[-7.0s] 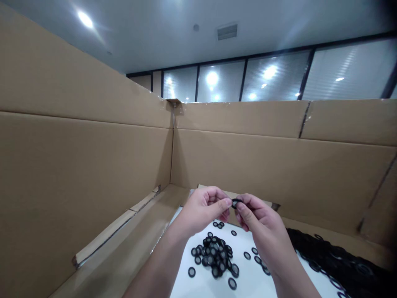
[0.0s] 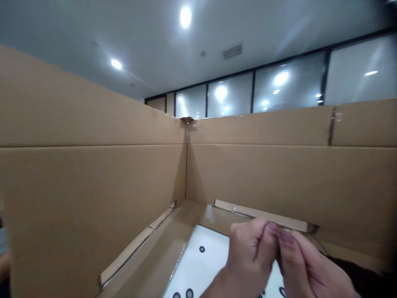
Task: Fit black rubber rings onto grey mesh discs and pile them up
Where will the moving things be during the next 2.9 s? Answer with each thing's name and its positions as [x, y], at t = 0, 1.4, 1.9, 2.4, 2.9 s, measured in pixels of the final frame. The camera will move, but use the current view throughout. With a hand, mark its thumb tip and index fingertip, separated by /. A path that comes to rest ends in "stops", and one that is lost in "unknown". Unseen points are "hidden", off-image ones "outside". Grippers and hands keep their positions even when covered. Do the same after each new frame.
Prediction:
black rubber ring with grey mesh disc: hidden [279, 230] [274, 232] [269, 228] [266, 233]
left hand: [274, 226]/[266, 251] [275, 228]/[264, 253] [281, 246]/[277, 229] [275, 234]/[272, 229] [274, 236]/[266, 241]
right hand: [278, 233]/[281, 257] [289, 233]/[292, 265] [283, 224]/[286, 253] [276, 235]/[277, 245] [270, 240]/[265, 228]

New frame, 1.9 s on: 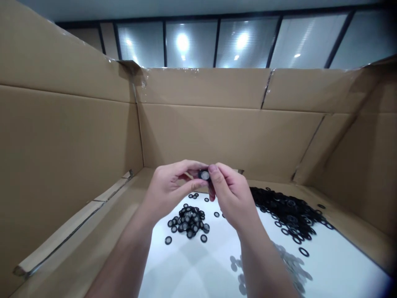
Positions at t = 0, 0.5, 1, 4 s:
left hand: [208, 184]/[208, 172] [205, 176]/[204, 173] [204, 178]/[198, 183] [256, 259]/[245, 271]
right hand: [212, 166]/[212, 188] [206, 176]/[206, 184] [203, 182]/[199, 173] unknown

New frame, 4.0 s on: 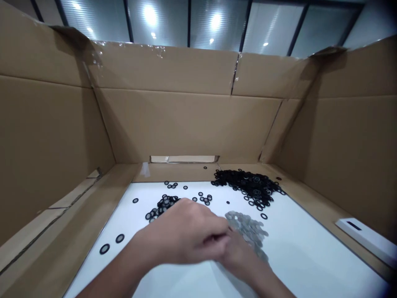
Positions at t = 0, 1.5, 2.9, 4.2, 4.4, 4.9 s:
black rubber ring: hidden [207, 199] [168, 148] [167, 162] [168, 167] [164, 174]
grey mesh disc: hidden hidden [172, 154] [167, 163] [168, 167] [164, 174]
left hand: [219, 232]/[210, 244] [197, 210]/[199, 212] [167, 154]/[161, 145] [168, 162]/[170, 166] [169, 167]/[167, 172] [164, 175]/[153, 181]

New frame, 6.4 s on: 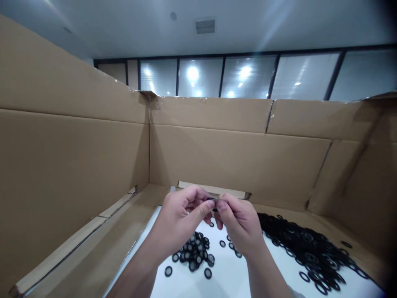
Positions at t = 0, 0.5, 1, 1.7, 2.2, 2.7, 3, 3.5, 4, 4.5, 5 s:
black rubber ring: [213, 203] [212, 198] [206, 206] [215, 209] [202, 197] [207, 198] [205, 194] [206, 196] [207, 197] [205, 191] [209, 188]
grey mesh disc: [213, 203] [212, 198] [206, 206] [215, 209] [202, 197] [207, 198] [206, 194] [207, 196] [208, 197] [206, 191] [209, 188]
left hand: [214, 201]/[214, 207] [214, 196]/[212, 206] [213, 206]/[206, 213] [222, 208]/[211, 218] [207, 194]/[202, 202] [212, 198]/[210, 202] [210, 195]/[209, 197] [210, 198]/[208, 197] [211, 199]/[208, 198] [206, 191]/[207, 192] [209, 189]/[211, 188]
right hand: [219, 201]/[222, 223] [216, 196]/[217, 215] [214, 201]/[215, 220] [220, 202]/[225, 225] [249, 192]/[238, 217] [222, 195]/[220, 198] [220, 193]/[223, 207] [282, 209]/[249, 233] [279, 217]/[242, 232] [212, 194]/[213, 191] [217, 192]/[212, 189]

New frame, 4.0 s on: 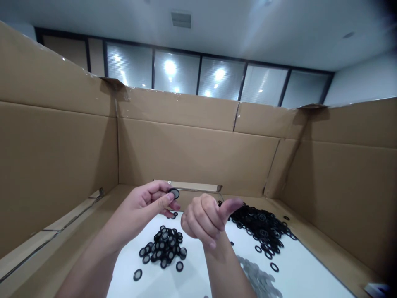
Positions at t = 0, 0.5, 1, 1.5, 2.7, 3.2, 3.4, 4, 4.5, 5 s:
black rubber ring: [174, 194] [172, 188] [176, 185] [175, 187] [174, 189] [177, 193] [174, 195] [179, 194] [179, 200] [170, 207]
grey mesh disc: [174, 194] [173, 188] [176, 185] [175, 188] [175, 189] [177, 193] [174, 195] [179, 193] [179, 200] [170, 207]
left hand: [177, 195]/[176, 194] [173, 187]/[175, 189] [175, 185]/[179, 184] [174, 185]/[179, 187] [174, 188]/[176, 190] [177, 191]/[176, 199] [175, 193]/[171, 201] [179, 196]/[180, 201] [182, 198]/[179, 206] [174, 204]/[166, 214]
right hand: [237, 205]/[207, 223] [179, 190]/[180, 187] [183, 188]/[179, 185] [182, 190]/[174, 185] [179, 191]/[179, 201] [183, 194]/[172, 206] [180, 195]/[174, 208] [182, 195]/[181, 208] [186, 195]/[187, 214] [177, 199]/[180, 217]

